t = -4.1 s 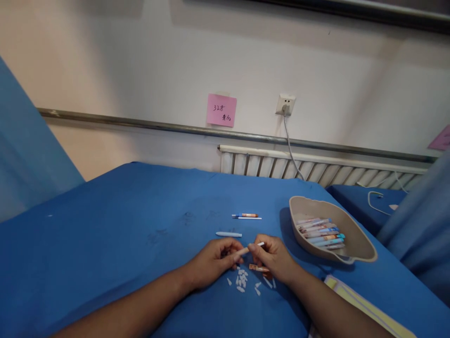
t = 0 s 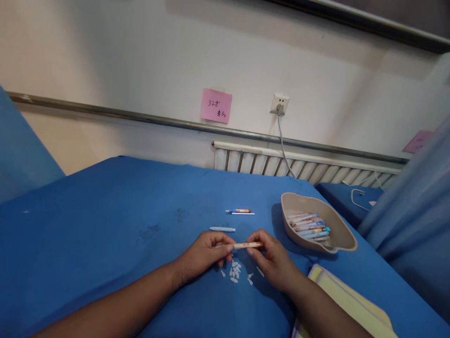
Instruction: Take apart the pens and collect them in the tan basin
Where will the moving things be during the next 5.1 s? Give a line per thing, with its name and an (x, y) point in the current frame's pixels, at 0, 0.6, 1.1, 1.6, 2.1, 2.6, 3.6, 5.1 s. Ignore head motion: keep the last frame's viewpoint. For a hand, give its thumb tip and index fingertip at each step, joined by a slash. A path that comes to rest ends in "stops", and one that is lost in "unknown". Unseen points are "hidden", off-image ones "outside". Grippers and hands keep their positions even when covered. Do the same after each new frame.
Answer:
pale pink pen barrel with refill: (231, 247) (227, 248) (228, 247) (228, 247) (232, 251) (227, 227) (221, 226) (234, 249)
orange patterned pen upper barrel: (252, 245) (251, 250) (249, 249) (254, 249) (251, 244) (236, 218) (229, 217) (248, 244)
small white plastic pen rod: (268, 271) (268, 271) (268, 271) (268, 271) (268, 271) (268, 271) (269, 272) (258, 238)
left hand: (237, 249)/(238, 252) (238, 249)/(233, 252) (239, 249)/(237, 244) (238, 251)/(235, 251) (239, 257)/(242, 255) (231, 231)/(229, 232) (226, 226)/(226, 230) (241, 254)/(238, 255)
right hand: (250, 249)/(249, 248) (247, 251)/(248, 255) (248, 245)/(250, 256) (248, 251)/(248, 255) (246, 249)/(247, 248) (275, 230)/(275, 237) (268, 264)/(273, 263) (261, 236)/(261, 238)

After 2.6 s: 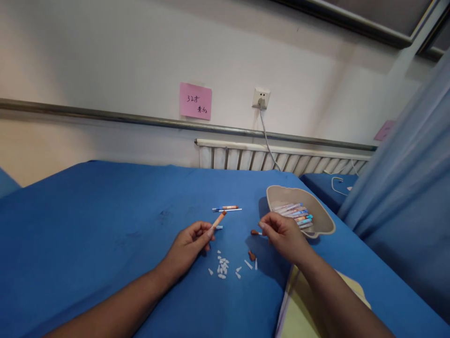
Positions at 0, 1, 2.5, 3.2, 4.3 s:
pale pink pen barrel with refill: (212, 227) (207, 228) (220, 249) (221, 250) (219, 243)
orange patterned pen upper barrel: (220, 218) (214, 217) (233, 242) (234, 244) (230, 233)
brown pen cap: (252, 255) (252, 255) hidden hidden (246, 242)
small white plastic pen rod: (256, 265) (257, 267) (243, 235) hidden (238, 226)
left hand: (217, 231)/(215, 232) (211, 226)/(212, 231) (227, 254)/(224, 254) (225, 253)/(224, 254) (223, 244)/(221, 246)
right hand: (260, 225)/(261, 232) (256, 259)/(261, 257) (246, 233)/(247, 234) (244, 238)/(244, 242) (246, 246)/(249, 244)

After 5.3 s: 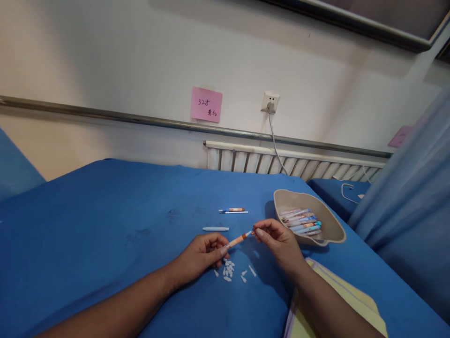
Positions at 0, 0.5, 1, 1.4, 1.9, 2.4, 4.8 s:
pale pink pen barrel with refill: (226, 247) (226, 249) (227, 251) (228, 244) (232, 257) (237, 232) hidden
orange patterned pen upper barrel: (238, 240) (239, 242) (240, 244) (239, 234) (245, 243) (246, 223) hidden
brown pen cap: (255, 230) (254, 233) (252, 238) (249, 225) (255, 233) (254, 215) hidden
left hand: (232, 251)/(229, 252) (232, 252)/(230, 253) (232, 254)/(232, 255) (231, 247)/(232, 252) (238, 259)/(238, 262) (242, 237)/(242, 239) (307, 209)/(304, 209)
right hand: (257, 230)/(255, 228) (256, 233)/(255, 229) (248, 243)/(248, 232) (242, 250)/(241, 236) (240, 251)/(237, 253) (232, 259)/(234, 246) unknown

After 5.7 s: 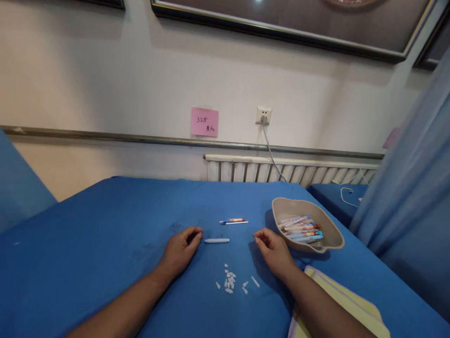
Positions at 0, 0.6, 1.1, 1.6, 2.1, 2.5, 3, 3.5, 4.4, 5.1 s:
white pen refill: (236, 223) (235, 225) (235, 230) (236, 238) (233, 240) (236, 242) (236, 244) (235, 245) (234, 246) (234, 248)
patterned pen upper barrel with red end: (236, 220) (236, 220) (232, 212) (225, 197) (227, 211) (228, 224) (227, 229) stops
left hand: (202, 235)/(204, 234) (213, 246)/(218, 241) (215, 249)/(220, 243) (214, 237)/(217, 226) unknown
right hand: (257, 237)/(253, 237) (242, 236)/(237, 225) (242, 236)/(239, 226) (246, 239)/(241, 237) (247, 241)/(238, 241) (248, 242)/(239, 240) (248, 242)/(241, 242) (248, 244)/(243, 244) (245, 246)/(241, 249) (244, 248)/(241, 252)

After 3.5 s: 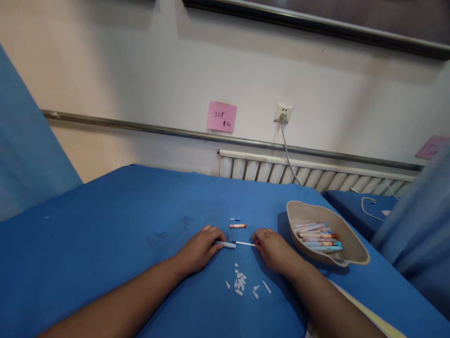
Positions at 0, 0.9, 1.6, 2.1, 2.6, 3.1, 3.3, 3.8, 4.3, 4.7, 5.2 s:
light blue pen barrel: (225, 244) (221, 239) (220, 236) (221, 237) (221, 235) (219, 240) (218, 240) (219, 237) (219, 227) (220, 231) (219, 235)
white pen refill: (246, 243) (245, 245) (245, 247) (243, 248) (236, 250) (238, 246) (238, 246) (238, 245) (242, 238) stops
left hand: (225, 245)/(226, 246) (223, 247)/(224, 247) (224, 242)/(222, 246) (225, 243)/(223, 247) (227, 240)/(222, 246) (221, 247)/(224, 246) (221, 246)/(224, 249) (227, 246)/(227, 245) (218, 226)/(223, 233) (221, 230)/(222, 239) (222, 236)/(225, 239)
right hand: (259, 244)/(253, 243) (256, 246)/(251, 248) (255, 248)/(251, 251) (253, 249)/(249, 252) (249, 249)/(244, 252) (250, 247)/(246, 249) (250, 248)/(245, 250) (248, 249)/(242, 251) (250, 243)/(245, 245) stops

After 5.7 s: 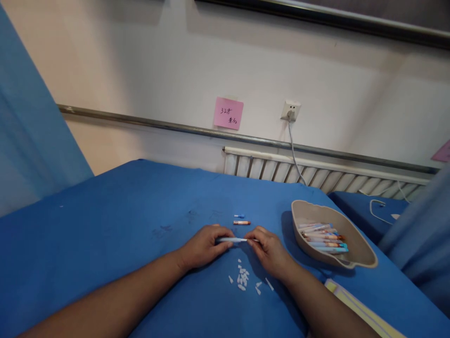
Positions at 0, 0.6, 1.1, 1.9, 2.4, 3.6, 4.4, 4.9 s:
light blue pen barrel: (226, 239) (234, 248) (226, 220) (225, 232) (229, 236) (232, 244) (230, 243) (231, 247)
white pen refill: (241, 240) (246, 248) (232, 213) (237, 225) (242, 231) (245, 242) (243, 241) hidden
patterned pen upper barrel with red end: (242, 223) (242, 223) (242, 223) (256, 230) (259, 234) (258, 240) (259, 239) (253, 246)
left hand: (233, 244)/(237, 243) (237, 254)/(244, 251) (231, 226)/(232, 226) (231, 234)/(233, 236) (233, 241)/(237, 242) (237, 249)/(244, 248) (237, 247)/(243, 248) (238, 251)/(245, 254)
right hand: (250, 242)/(244, 241) (247, 253)/(236, 234) (251, 233)/(244, 223) (260, 239)/(253, 229) (258, 236)/(256, 229) (257, 241)/(251, 240) (258, 240)/(253, 240) (251, 248)/(246, 248)

